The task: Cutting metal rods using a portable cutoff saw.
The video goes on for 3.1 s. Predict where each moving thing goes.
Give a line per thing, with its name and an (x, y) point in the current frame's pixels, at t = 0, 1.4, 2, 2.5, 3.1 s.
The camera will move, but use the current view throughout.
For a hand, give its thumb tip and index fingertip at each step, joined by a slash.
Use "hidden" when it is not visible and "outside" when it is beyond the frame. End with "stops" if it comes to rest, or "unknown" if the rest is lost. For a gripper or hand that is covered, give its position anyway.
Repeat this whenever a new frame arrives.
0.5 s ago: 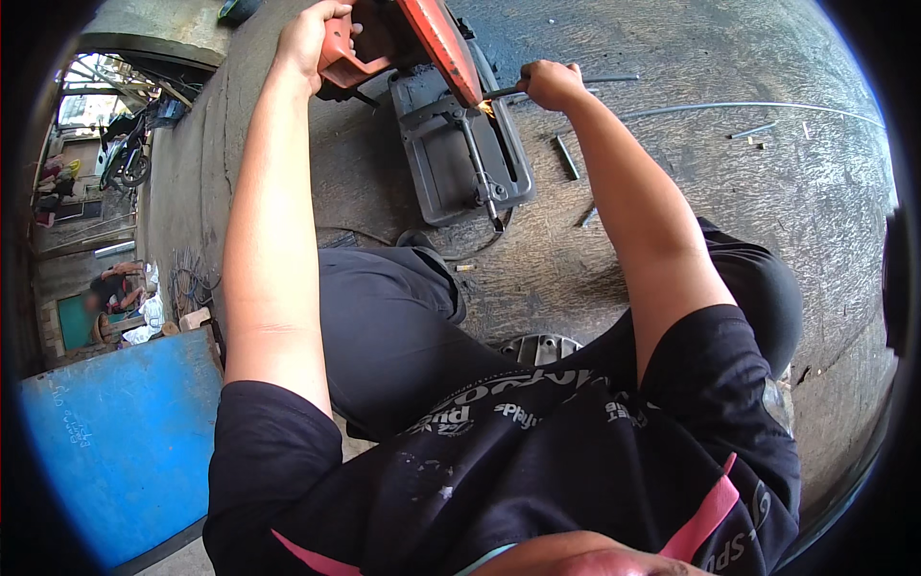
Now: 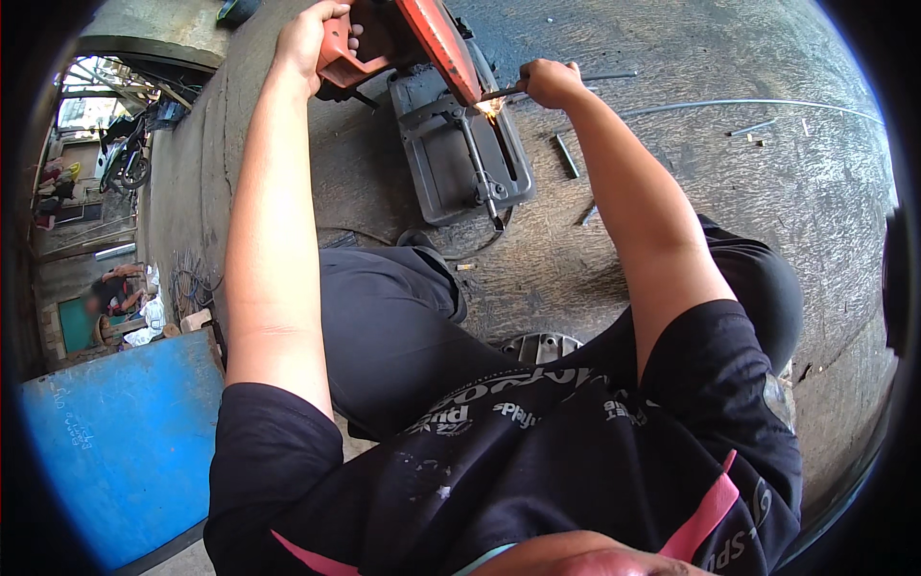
orange cutoff saw head: (410, 39) (415, 40) (401, 32) (401, 30) (294, 69)
short grey metal rod: (561, 82) (563, 81) (595, 46) outside (462, 11)
left hand: (343, 7)/(352, 9) (345, 7)/(353, 10) (353, 2)/(360, 7) (351, 3)/(335, 12) outside
right hand: (520, 88)/(526, 85) (522, 84)/(526, 81) (559, 43)/(566, 41) outside outside

